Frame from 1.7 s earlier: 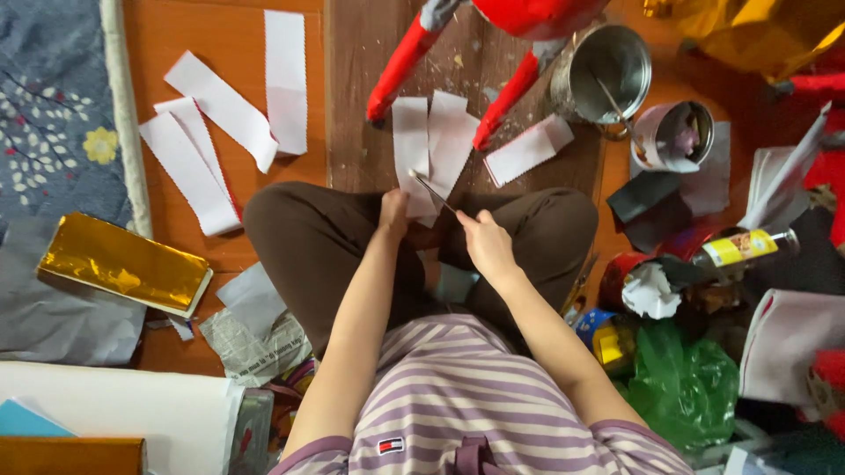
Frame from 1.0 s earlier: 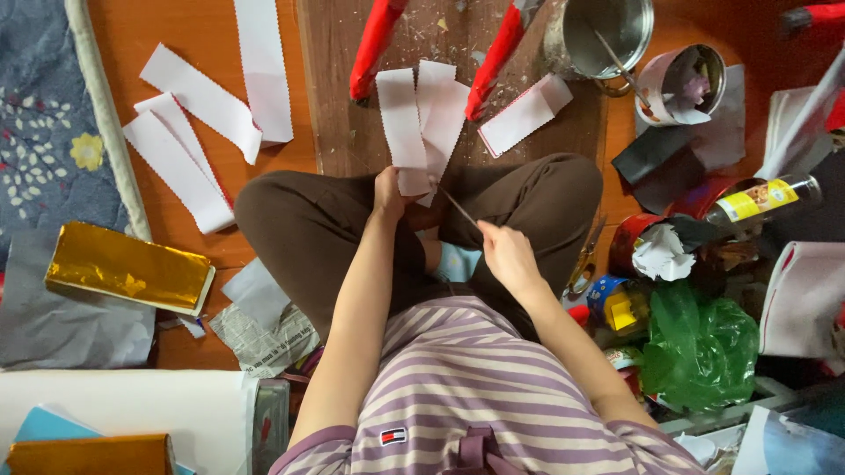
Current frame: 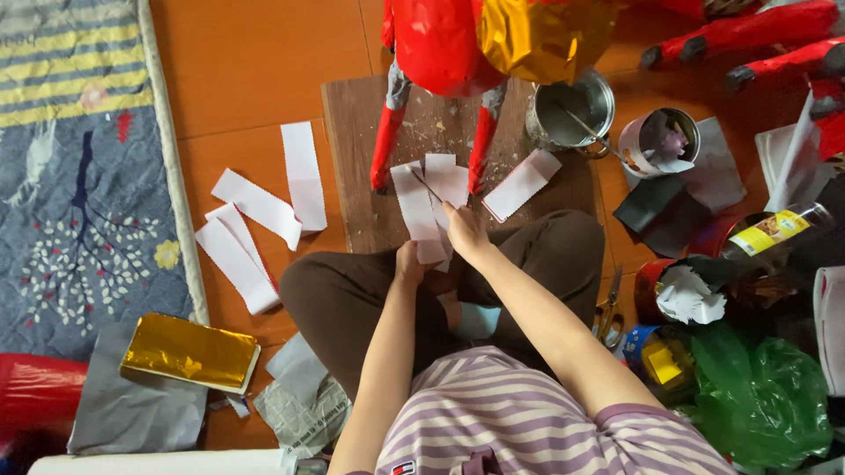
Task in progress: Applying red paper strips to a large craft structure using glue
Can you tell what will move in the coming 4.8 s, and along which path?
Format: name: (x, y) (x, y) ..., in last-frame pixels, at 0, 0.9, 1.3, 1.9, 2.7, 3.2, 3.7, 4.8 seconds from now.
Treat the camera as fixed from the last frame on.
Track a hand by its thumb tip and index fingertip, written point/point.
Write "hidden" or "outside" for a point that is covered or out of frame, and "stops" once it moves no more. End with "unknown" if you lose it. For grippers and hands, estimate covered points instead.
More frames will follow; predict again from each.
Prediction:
red paper strip with white back: (417, 211) (417, 196) (440, 201) (402, 206) outside outside outside outside
thin glue brush: (430, 189) (600, 134) (644, 165) stops
left hand: (419, 240)/(429, 237) (423, 230)/(427, 216) (407, 201)/(416, 201) (394, 198)/(421, 168) outside outside outside outside
right hand: (452, 216)/(446, 209) (589, 160)/(593, 142) (471, 219)/(457, 203) (465, 216)/(464, 214) outside outside outside outside

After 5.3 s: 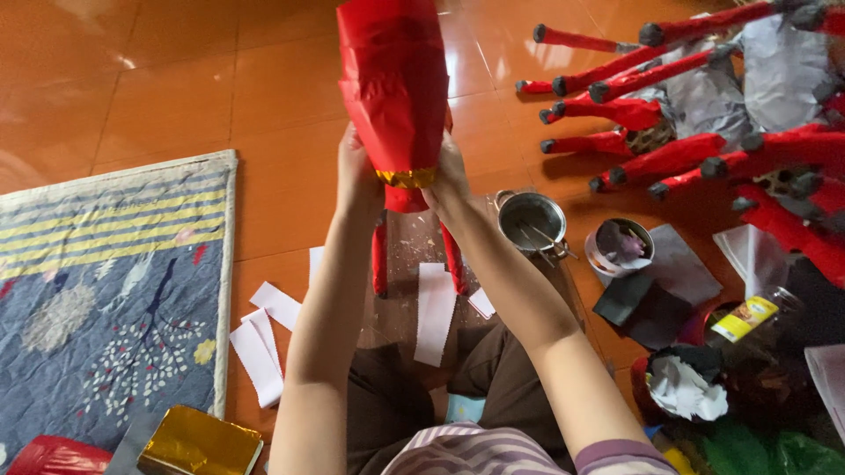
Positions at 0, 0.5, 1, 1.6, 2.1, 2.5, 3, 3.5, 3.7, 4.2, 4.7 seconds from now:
left hand: (370, 126)/(364, 115) (332, 122)/(349, 102) (345, 114)/(376, 112) (364, 110)/(354, 104) (412, 137)/(339, 104) (423, 134)/(345, 94) (413, 140)/(340, 106) (426, 142)/(347, 102) (425, 145)/(346, 103) (407, 147)/(350, 111) (413, 163)/(344, 121)
right hand: (425, 129)/(420, 118) (464, 127)/(462, 86) (465, 135)/(439, 101) (419, 154)/(458, 112) (442, 122)/(476, 85) (435, 128)/(462, 85) (447, 130)/(467, 90) (422, 116)/(472, 73) (423, 117)/(474, 75) (442, 147)/(462, 115) (446, 151)/(462, 120)

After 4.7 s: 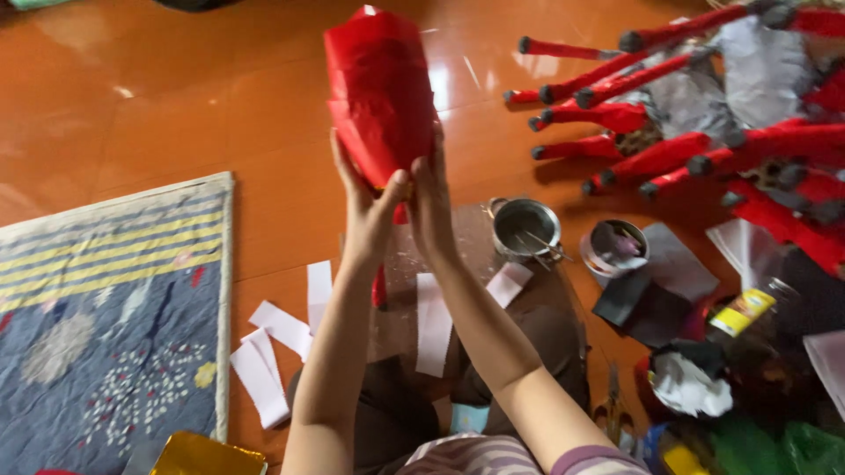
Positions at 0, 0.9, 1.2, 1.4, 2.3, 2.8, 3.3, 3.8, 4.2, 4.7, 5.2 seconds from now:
large red paper horse: (387, 132) (387, 132) (399, 126) (386, 114) (409, 172) (399, 193) (397, 194) (388, 205) (365, 238) (358, 268) (364, 205)
red paper strip with white back: (387, 148) (378, 184) (331, 191) (271, 182) hidden hidden hidden hidden hidden hidden hidden
left hand: (399, 172)/(329, 133) (447, 249)/(418, 230) (434, 223)/(420, 213) (417, 211)/(403, 208) (401, 272)/(394, 249) (387, 279)/(387, 269) (386, 296)/(376, 278) (386, 330)/(368, 316) (371, 380)/(366, 370) (364, 402)/(367, 395) (378, 336)/(368, 329)
right hand: (431, 158)/(445, 126) (542, 302)/(520, 291) (539, 306)/(515, 299) (541, 307)/(516, 300) (486, 291)/(492, 272) (483, 306)/(489, 293) (482, 304)/(489, 289) (507, 277)/(509, 273) (509, 235)/(514, 228) (504, 255)/(512, 244) (495, 296)/(502, 279)

